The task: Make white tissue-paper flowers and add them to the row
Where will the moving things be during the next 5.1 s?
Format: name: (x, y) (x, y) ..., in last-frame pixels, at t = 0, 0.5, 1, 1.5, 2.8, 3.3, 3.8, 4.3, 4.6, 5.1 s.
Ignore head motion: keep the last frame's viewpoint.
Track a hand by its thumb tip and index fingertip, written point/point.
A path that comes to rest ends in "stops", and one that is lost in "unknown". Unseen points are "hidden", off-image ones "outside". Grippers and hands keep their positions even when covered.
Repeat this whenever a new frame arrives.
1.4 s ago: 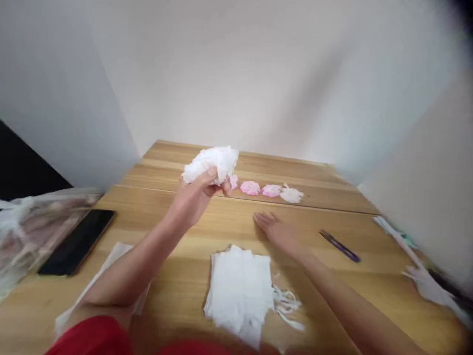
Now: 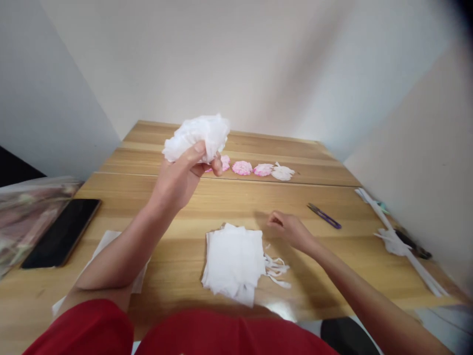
large white tissue-paper flower: (198, 137) (195, 137) (213, 148) (227, 162) (255, 151) (269, 147) (284, 148) (280, 154) (284, 153) (288, 152)
left hand: (209, 141)/(213, 153) (206, 140)/(209, 151) (222, 151)/(225, 155) (235, 162)/(237, 173) (239, 167)/(233, 131) (247, 157)/(251, 156) (238, 158)/(239, 159) (247, 202)/(256, 202) (272, 225)/(286, 221) (269, 157)/(267, 150)
right hand: (270, 223)/(272, 227) (278, 245)/(278, 253) unknown

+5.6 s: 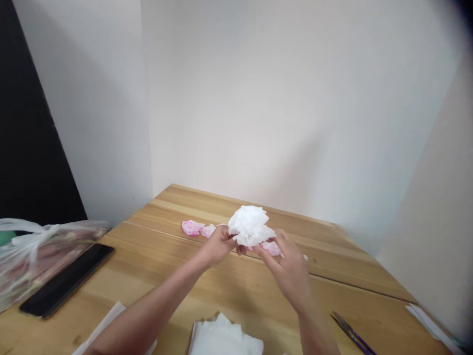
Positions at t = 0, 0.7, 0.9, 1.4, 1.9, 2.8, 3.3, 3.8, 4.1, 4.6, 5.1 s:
large white tissue-paper flower: (250, 225) (256, 242) (256, 244) (258, 243) (255, 234) (252, 248) (262, 230) (262, 239) (259, 245) (255, 253) (255, 251)
left hand: (251, 242)/(245, 253) (252, 248)/(256, 250) (254, 252)/(258, 252) (256, 254)/(256, 240) (251, 245)/(252, 231) (249, 249)/(237, 254) (256, 245)/(250, 248) unknown
right hand: (260, 245)/(260, 241) (255, 251)/(253, 240) (255, 251)/(251, 241) (260, 246)/(256, 236) (252, 244)/(255, 233) (255, 253)/(253, 253) (263, 238)/(261, 237) (252, 248)/(249, 244) (254, 247)/(252, 239) (257, 248)/(246, 236) (254, 252)/(246, 236)

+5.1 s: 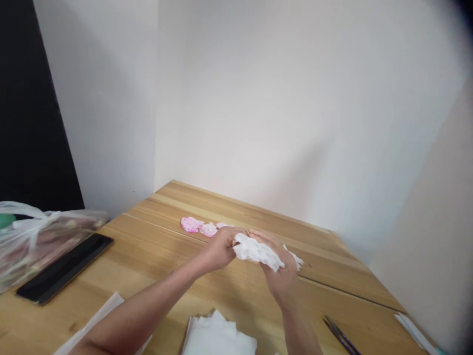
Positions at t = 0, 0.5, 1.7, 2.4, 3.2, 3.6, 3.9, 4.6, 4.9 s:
large white tissue-paper flower: (257, 251) (256, 237) (255, 224) (258, 230) (260, 235) (257, 227) (256, 230) (257, 224) (257, 225)
left hand: (250, 249)/(244, 256) (256, 246)/(248, 251) (258, 242)/(255, 250) (247, 240)/(241, 251) (241, 234)/(247, 242) (247, 239)/(243, 250) (245, 237)/(243, 248) (253, 236)/(250, 249) (252, 235)/(252, 244)
right hand: (256, 252)/(250, 236) (256, 247)/(255, 235) (257, 243)/(252, 247) (258, 244)/(256, 253) (260, 246)/(257, 254) (258, 243)/(256, 250) (261, 244)/(258, 250) (255, 241)/(253, 246) (255, 242)/(250, 242)

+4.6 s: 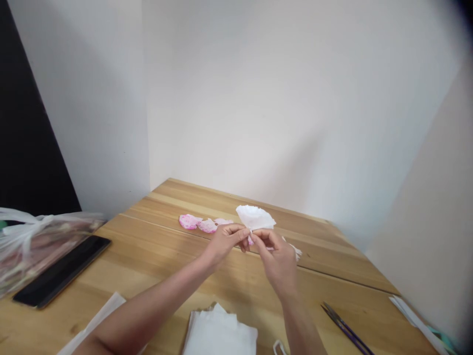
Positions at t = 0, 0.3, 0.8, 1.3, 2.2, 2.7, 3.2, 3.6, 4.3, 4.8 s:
large white tissue-paper flower: (255, 218) (255, 218) (260, 230) (258, 242) (252, 241) (248, 238) (252, 242) (252, 248) (253, 251) (250, 238)
left hand: (251, 230)/(249, 243) (250, 229)/(250, 238) (251, 236)/(252, 244) (257, 247)/(256, 254) (254, 241)/(256, 245) (247, 241)/(242, 239) (248, 246)/(245, 250) (249, 249)/(247, 252) (244, 250)/(257, 251) (250, 243)/(245, 247)
right hand: (253, 235)/(251, 239) (253, 236)/(248, 236) (249, 242)/(249, 252) (251, 246)/(247, 233) (252, 242)/(246, 225) (271, 246)/(267, 223) (259, 247)/(255, 224) (266, 243)/(262, 224) (256, 246)/(253, 228) (284, 241)/(281, 226)

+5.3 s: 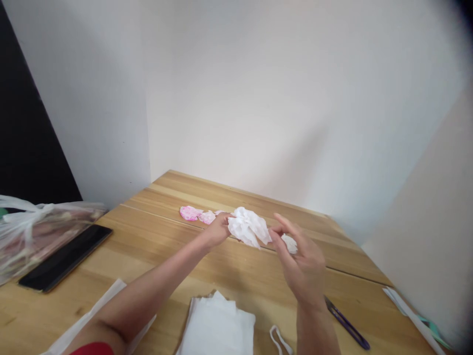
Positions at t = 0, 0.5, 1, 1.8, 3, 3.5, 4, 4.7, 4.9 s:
large white tissue-paper flower: (248, 227) (246, 218) (248, 222) (250, 222) (251, 232) (254, 232) (253, 231) (257, 230) (257, 231)
left hand: (249, 231)/(248, 232) (245, 215)/(249, 224) (247, 219)/(250, 224) (250, 228)/(247, 233) (246, 235)/(246, 237) (249, 233)/(251, 239) (247, 237)/(252, 241) (255, 234)/(250, 243) (254, 234)/(251, 242)
right hand: (275, 233)/(274, 215) (265, 230)/(270, 208) (275, 234)/(276, 215) (261, 234)/(258, 223) (263, 236)/(255, 229) (264, 232)/(260, 235) (257, 238)/(253, 226) (261, 231)/(258, 235) (262, 232)/(258, 235)

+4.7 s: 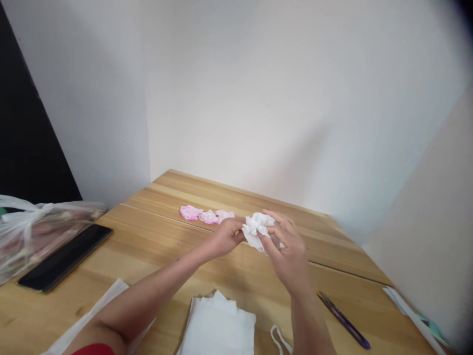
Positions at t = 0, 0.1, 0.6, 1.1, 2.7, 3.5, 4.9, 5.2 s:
large white tissue-paper flower: (258, 231) (259, 231) (258, 227) (256, 228) hidden (268, 220) (262, 220) (265, 218)
right hand: (263, 232)/(260, 236) (263, 232)/(259, 236) (278, 235)/(274, 229) (265, 236)/(261, 230) (298, 229)/(295, 225) (271, 221)/(265, 216) (264, 228)/(258, 228) (264, 229)/(257, 228)

